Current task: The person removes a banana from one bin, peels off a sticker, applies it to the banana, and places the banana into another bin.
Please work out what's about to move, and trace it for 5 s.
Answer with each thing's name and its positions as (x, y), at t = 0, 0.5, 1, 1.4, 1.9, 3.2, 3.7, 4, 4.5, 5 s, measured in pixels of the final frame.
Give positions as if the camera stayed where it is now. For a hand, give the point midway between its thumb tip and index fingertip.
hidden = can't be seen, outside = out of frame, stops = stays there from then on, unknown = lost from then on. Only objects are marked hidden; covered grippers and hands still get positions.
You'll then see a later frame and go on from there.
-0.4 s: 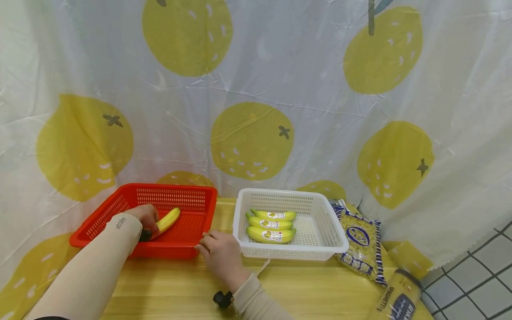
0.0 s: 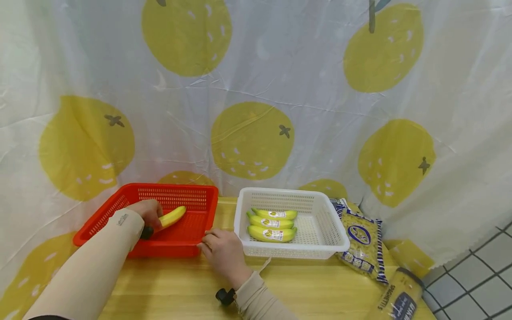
yellow banana: (167, 220) (179, 200) (225, 265) (233, 299) (232, 307) (233, 305) (233, 305) (226, 306) stops
translucent sticker backing strip: (262, 268) (262, 268) (262, 268) (262, 268) (262, 268) (262, 268) (230, 269) (225, 265) (210, 266) (207, 266)
left hand: (154, 226) (168, 208) (209, 270) (220, 301) (220, 306) (221, 305) (223, 294) (225, 284) (224, 277) (221, 276)
right hand: (194, 243) (205, 237) (254, 243) (254, 286) (255, 297) (257, 271) (256, 271) (250, 268) (231, 271) (231, 272)

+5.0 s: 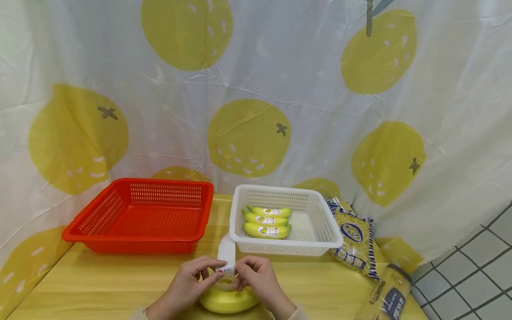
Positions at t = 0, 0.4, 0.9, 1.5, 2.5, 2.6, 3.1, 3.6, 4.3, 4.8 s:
translucent sticker backing strip: (227, 254) (230, 253) (230, 256) (224, 279) (224, 264) (224, 264) (223, 265) (225, 265) (228, 266) (228, 267)
right hand: (228, 269) (227, 271) (230, 266) (222, 275) (219, 278) (219, 278) (220, 278) (223, 277) (225, 275) (227, 275)

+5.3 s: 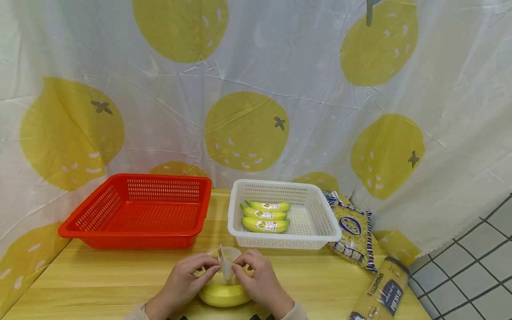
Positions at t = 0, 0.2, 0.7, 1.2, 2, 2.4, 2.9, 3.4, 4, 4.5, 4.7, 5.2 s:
right hand: (227, 269) (227, 269) (228, 269) (228, 268) (231, 266) (231, 265) (232, 264) (232, 264) (234, 263) stops

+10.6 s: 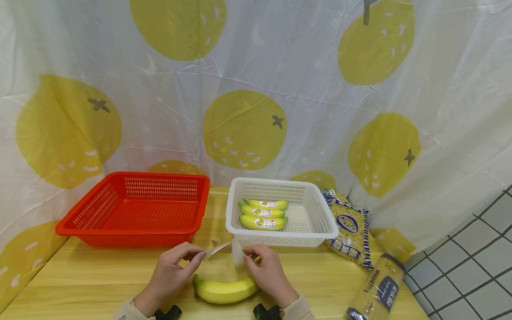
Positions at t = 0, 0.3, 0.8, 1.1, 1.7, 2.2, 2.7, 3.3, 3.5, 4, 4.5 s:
translucent sticker backing strip: (236, 252) (226, 248) (225, 252) stops
printed fruit sticker: (217, 250) (218, 253) (229, 268) (227, 276) (227, 287) stops
left hand: (198, 258) (200, 260) (213, 275) (212, 275) (213, 285) (214, 291) (215, 293) stops
right hand: (237, 257) (231, 258) (228, 262) (229, 271) (228, 283) (229, 286) (222, 291) (231, 286) (232, 288) (229, 293) (228, 291)

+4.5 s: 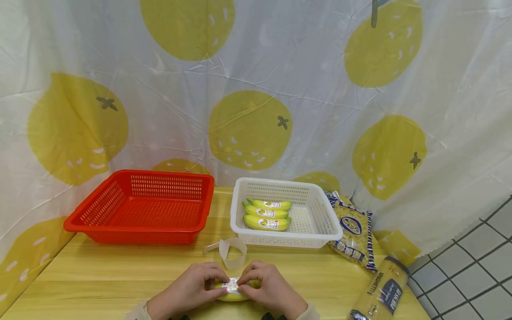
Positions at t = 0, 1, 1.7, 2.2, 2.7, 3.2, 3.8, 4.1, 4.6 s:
yellow banana: (231, 292) (232, 294) (235, 295) (252, 293) (269, 293) (274, 282) (270, 218) (267, 223) (264, 232)
printed fruit sticker: (233, 285) (235, 290) (236, 292) (258, 293) (277, 293) (283, 282) (277, 218) (271, 223) (267, 230)
left hand: (223, 290) (229, 295) (228, 297) (224, 240) (232, 224) stops
right hand: (232, 290) (233, 292) (235, 295) (258, 300) (279, 298) (285, 287) (281, 225) (281, 220) (273, 226)

